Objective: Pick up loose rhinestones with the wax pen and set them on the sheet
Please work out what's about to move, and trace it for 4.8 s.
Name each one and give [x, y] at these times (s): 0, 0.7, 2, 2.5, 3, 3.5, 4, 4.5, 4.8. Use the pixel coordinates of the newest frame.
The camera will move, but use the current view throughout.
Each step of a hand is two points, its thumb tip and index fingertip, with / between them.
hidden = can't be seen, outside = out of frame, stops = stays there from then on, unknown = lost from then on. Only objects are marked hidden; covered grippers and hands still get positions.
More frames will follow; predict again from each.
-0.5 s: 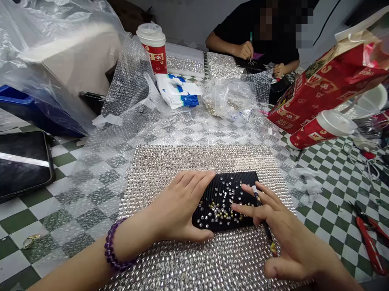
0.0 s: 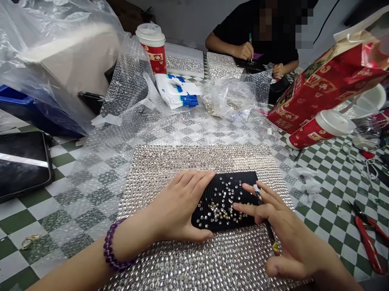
black wax pen with white tip and yellow-red end: [267, 221] [261, 226] [266, 224] [268, 218] [266, 225] [271, 217] [286, 218] [284, 218] [279, 213]
right hand: [257, 274]/[237, 209] [254, 288]/[232, 212] [262, 283]/[238, 214] [264, 281]/[239, 210] [259, 283]/[239, 222] [270, 274]/[247, 218] [288, 282]/[267, 226] [284, 273]/[263, 220] [272, 256]/[250, 204]

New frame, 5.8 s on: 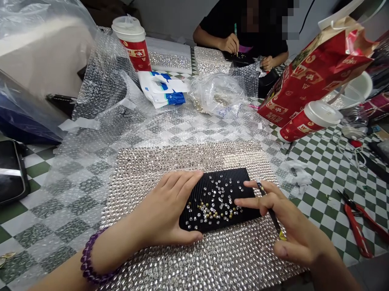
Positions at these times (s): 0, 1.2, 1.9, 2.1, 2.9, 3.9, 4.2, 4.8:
black wax pen with white tip and yellow-red end: [271, 212] [269, 207] [266, 220] [265, 223] [275, 246] [265, 247] [266, 249] [265, 251]
right hand: [269, 263]/[253, 219] [262, 244]/[240, 202] [275, 282]/[241, 225] [275, 284]/[241, 227] outside/[245, 223] [250, 290]/[240, 217] outside/[243, 221] outside/[239, 222]

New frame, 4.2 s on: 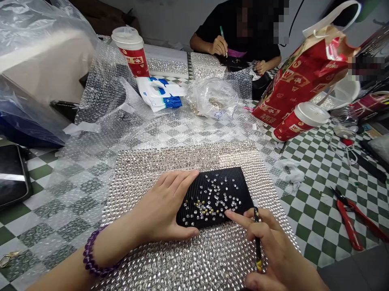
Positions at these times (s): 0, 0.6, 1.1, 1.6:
black wax pen with white tip and yellow-red end: [258, 241] [257, 243] [261, 216] [252, 175]
right hand: [243, 290]/[236, 215] [240, 286]/[233, 216] [247, 245]/[241, 197] [240, 168]/[234, 173]

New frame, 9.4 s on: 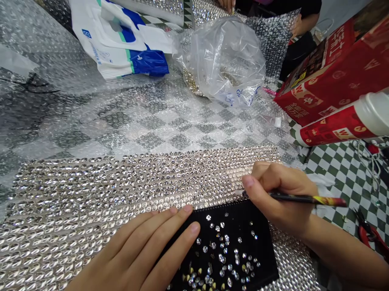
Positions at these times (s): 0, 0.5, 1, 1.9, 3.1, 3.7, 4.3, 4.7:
black wax pen with white tip and yellow-red end: [293, 198] [277, 221] [275, 174] [271, 226] [267, 228] [266, 232] [287, 175] [274, 174]
right hand: [241, 180]/[271, 205] [233, 202]/[269, 225] [238, 161]/[260, 180] [222, 215]/[262, 232] [215, 225]/[258, 241] [216, 227]/[257, 243] [241, 166]/[271, 186] [238, 164]/[261, 182]

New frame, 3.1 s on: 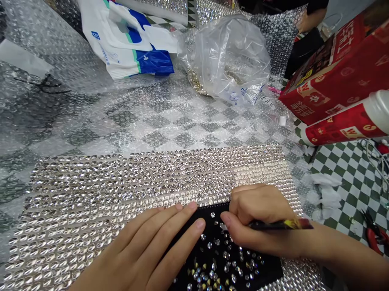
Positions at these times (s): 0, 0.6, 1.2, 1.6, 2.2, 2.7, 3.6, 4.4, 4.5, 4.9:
black wax pen with white tip and yellow-red end: [272, 226] [271, 230] [292, 174] [279, 173] [274, 218] [269, 224] [281, 165] [296, 173] [299, 189] [256, 217]
left hand: [174, 265]/[203, 224] outside/[203, 225] outside/[202, 225] outside/[203, 225] unknown
right hand: [220, 222]/[263, 238] [220, 224]/[261, 240] [245, 164]/[276, 184] [242, 163]/[265, 181] [226, 204]/[261, 224] [220, 218]/[255, 238] [243, 155]/[266, 173] [246, 161]/[274, 183] [240, 177]/[272, 200] [210, 209]/[238, 229]

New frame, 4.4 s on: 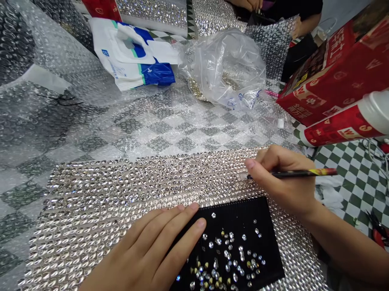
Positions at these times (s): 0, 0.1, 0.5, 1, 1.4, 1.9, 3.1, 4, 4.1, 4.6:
black wax pen with white tip and yellow-red end: [291, 174] [293, 189] [255, 216] [286, 176] [281, 174] [326, 197] [276, 175] [311, 241] [320, 234] [284, 185]
left hand: [175, 255]/[204, 224] [181, 267]/[204, 223] [192, 288]/[203, 221] [179, 258]/[204, 224] [181, 266]/[204, 223] [180, 258]/[203, 224] [182, 265]/[201, 226] [172, 254]/[204, 223] [173, 255]/[204, 223] [186, 268]/[203, 223]
right hand: [244, 164]/[271, 184] [238, 178]/[269, 200] [211, 209]/[237, 228] [247, 161]/[268, 182] [246, 158]/[265, 179] [262, 179]/[292, 205] [243, 162]/[264, 182] [268, 218]/[299, 250] [272, 211]/[303, 240] [245, 170]/[266, 191]

